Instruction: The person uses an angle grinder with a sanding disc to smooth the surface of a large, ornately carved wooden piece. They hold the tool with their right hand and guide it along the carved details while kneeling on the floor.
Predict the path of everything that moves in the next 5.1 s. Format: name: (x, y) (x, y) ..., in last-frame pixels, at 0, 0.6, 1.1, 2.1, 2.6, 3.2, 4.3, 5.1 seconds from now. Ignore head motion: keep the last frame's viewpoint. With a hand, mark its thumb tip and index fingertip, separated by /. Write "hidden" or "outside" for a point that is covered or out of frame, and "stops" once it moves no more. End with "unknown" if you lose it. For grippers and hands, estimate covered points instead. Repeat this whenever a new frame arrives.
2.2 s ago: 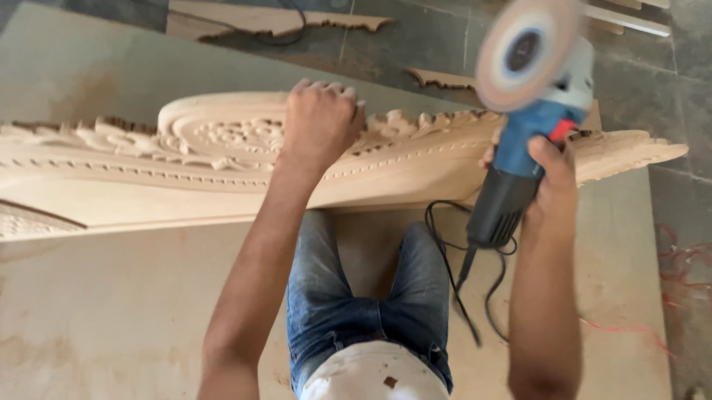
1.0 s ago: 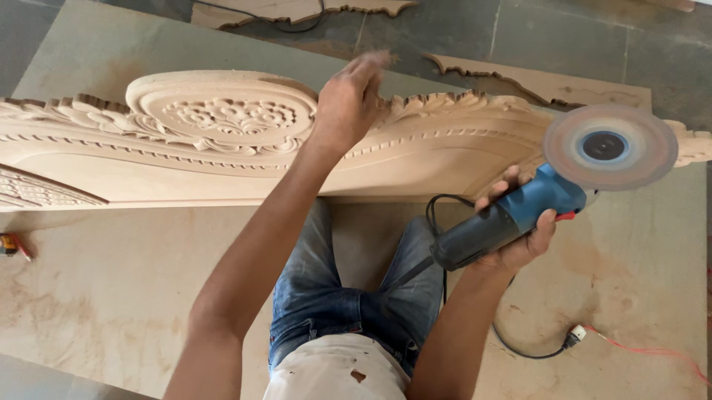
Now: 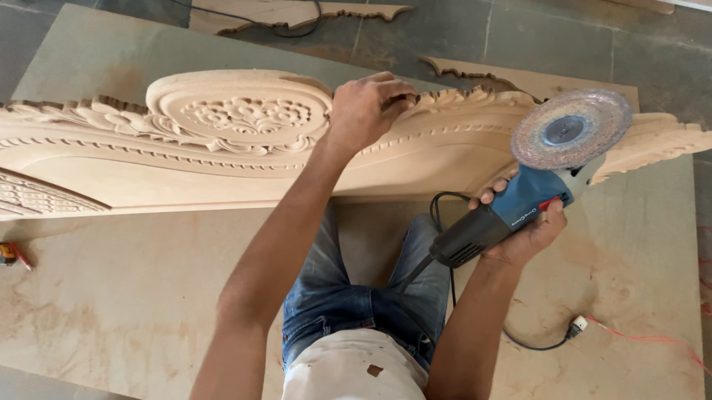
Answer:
blue angle grinder with sanding disc: (530, 196) (522, 192) (527, 199) (518, 203) (512, 224) (502, 214) (493, 184) (498, 143)
ornately carved wooden headboard: (256, 162) (260, 160) (267, 141) (274, 158) (284, 132) (292, 130) (267, 130) (260, 152)
left hand: (412, 103)/(412, 95) (409, 89)/(403, 90) (378, 46)/(385, 32) (317, 68)/(295, 28) (315, 21)/outside (322, 32)/outside (288, 38)/outside (326, 57)/(313, 79)
right hand: (564, 205)/(516, 179) (555, 200)/(507, 177) (561, 211)/(513, 186) (534, 216)/(504, 191) (519, 231)/(502, 210) (508, 219)/(494, 203) (511, 192)/(478, 169) (547, 132)/(482, 130)

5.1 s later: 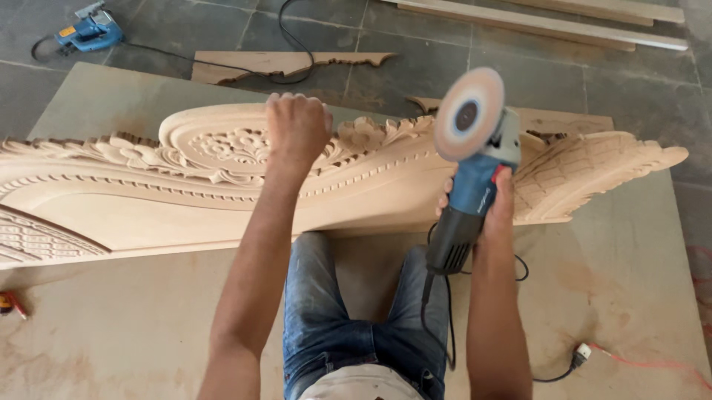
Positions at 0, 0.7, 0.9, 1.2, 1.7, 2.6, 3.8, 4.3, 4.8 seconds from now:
blue angle grinder with sanding disc: (474, 180) (460, 161) (458, 159) (495, 143) (525, 84) (480, 87) (471, 85) (462, 89) (526, 78)
ornately carved wooden headboard: (263, 196) (257, 199) (257, 197) (257, 196) (253, 199) (246, 197) (252, 197) stops
left hand: (320, 111)/(309, 130) (330, 116)/(319, 127) (330, 114)/(322, 126) (330, 119)/(324, 126) (342, 132)/(336, 139) (339, 130)/(335, 141) (341, 125)/(337, 141) (343, 126)/(337, 140) (350, 130)/(340, 136)
right hand: (513, 170)/(459, 169) (486, 156)/(445, 150) (457, 165)/(444, 151) (481, 161)/(493, 129) (534, 126)/(553, 67) (499, 128)/(503, 67) (505, 118)/(496, 79) (490, 127)/(488, 82) (545, 125)/(569, 65)

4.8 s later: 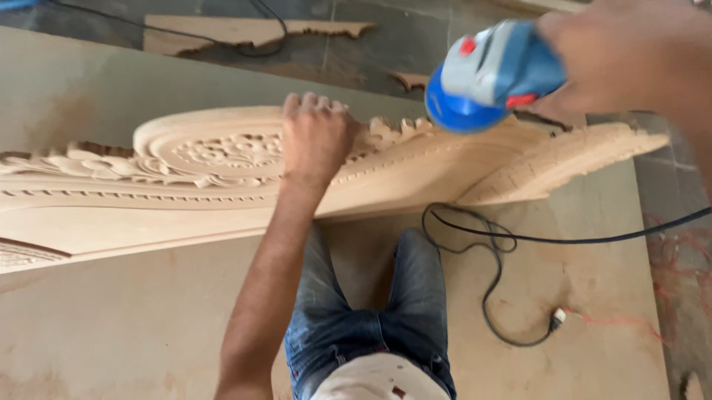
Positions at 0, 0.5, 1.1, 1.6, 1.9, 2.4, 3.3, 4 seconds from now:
blue angle grinder with sanding disc: (534, 67) (558, 144) (565, 100) (537, 81) (512, 69) (493, 79) (513, 81) (543, 86)
left hand: (345, 118)/(334, 124) (348, 114)/(335, 135) stops
right hand: (552, 116)/(576, 55) (573, 145)/(552, 136) (541, 106)/(558, 90) (538, 130)/(560, 69) (522, 113)/(543, 62) (512, 115)/(521, 63) (516, 119)/(537, 69) (518, 122)/(549, 81)

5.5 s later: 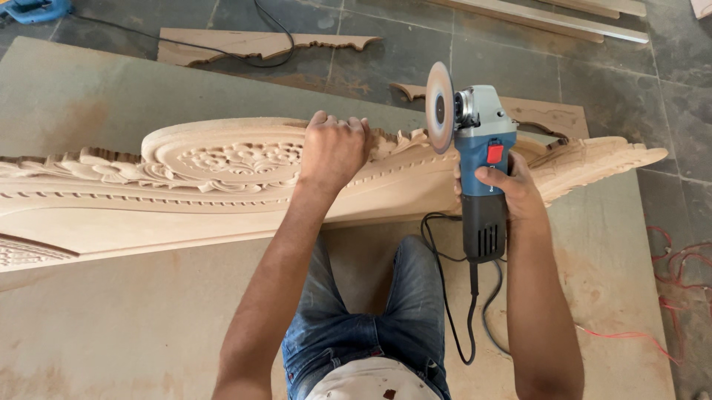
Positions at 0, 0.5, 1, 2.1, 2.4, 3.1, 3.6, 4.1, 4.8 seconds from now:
blue angle grinder with sanding disc: (483, 156) (479, 156) (483, 153) (478, 149) (500, 152) (529, 151) (575, 128) (534, 107) (507, 101)
left hand: (365, 123)/(348, 144) (367, 124)/(349, 142) (366, 124)/(349, 143) (366, 125)/(349, 141) (363, 124)/(349, 142) (358, 125)/(343, 145) (377, 126)/(354, 151) (384, 123)/(358, 145) (384, 123)/(357, 147)
right hand: (478, 174)/(466, 152) (471, 173)/(466, 149) (477, 170)/(469, 147) (470, 169)/(467, 143) (507, 163)/(485, 138) (563, 139)/(515, 132) (561, 127)/(564, 119) (532, 145)/(559, 102) (522, 136)/(536, 100)

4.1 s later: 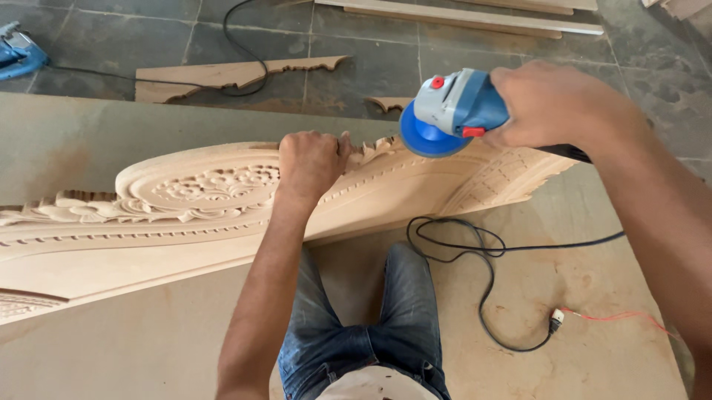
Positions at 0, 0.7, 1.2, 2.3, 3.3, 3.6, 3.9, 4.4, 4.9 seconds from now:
blue angle grinder with sanding disc: (485, 107) (459, 104) (474, 89) (475, 97) (503, 157) (460, 172) (450, 168) (437, 171) (428, 169)
ornately carved wooden headboard: (227, 227) (222, 227) (218, 225) (218, 229) (222, 233) (216, 232) (217, 228) (215, 231) (211, 231)
left hand: (349, 136)/(327, 159) (349, 136)/(326, 161) (349, 136)/(323, 162) (347, 138)/(323, 163) (332, 139)/(313, 161) (326, 144)/(315, 150) (327, 145)/(316, 150) (338, 148)/(325, 153) (343, 149)/(329, 155)
right hand: (488, 143)/(509, 100) (476, 136)/(486, 100) (481, 130)/(500, 83) (488, 133)/(501, 95) (492, 170)/(491, 143) (487, 165)/(438, 159) (480, 165)/(430, 157) (446, 178)/(417, 160) (429, 181)/(413, 162)

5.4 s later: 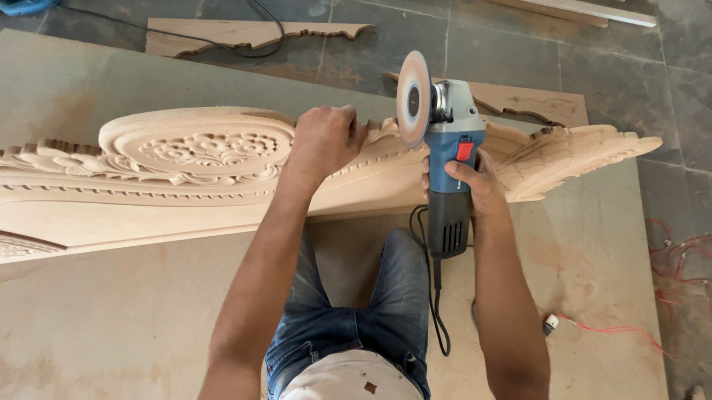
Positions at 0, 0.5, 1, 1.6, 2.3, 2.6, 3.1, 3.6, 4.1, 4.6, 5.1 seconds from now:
blue angle grinder with sanding disc: (452, 153) (452, 146) (451, 147) (456, 145) (489, 190) (499, 202) (495, 216) (514, 218) (520, 216) (486, 167) (454, 168)
ornately carved wooden headboard: (216, 193) (213, 195) (211, 192) (208, 194) (220, 196) (219, 196) (217, 200) (216, 196) (210, 199) (196, 192) (191, 194)
left hand: (362, 125)/(348, 132) (362, 126)/(347, 132) (363, 126)/(348, 132) (363, 120)/(359, 121) (393, 124)/(392, 115) (380, 101)/(385, 94) (381, 123)/(385, 119) (393, 132)/(374, 125) (387, 141)/(368, 138) (375, 135)/(359, 130) (374, 137)/(361, 132)
right hand: (448, 165)/(435, 144) (446, 158)/(437, 141) (445, 160)/(437, 140) (451, 156)/(441, 135) (498, 203)/(473, 170) (513, 219)/(481, 185) (510, 231)/(482, 198) (534, 238)/(499, 201) (564, 229)/(506, 203) (526, 165)/(466, 151) (456, 174)/(439, 155)

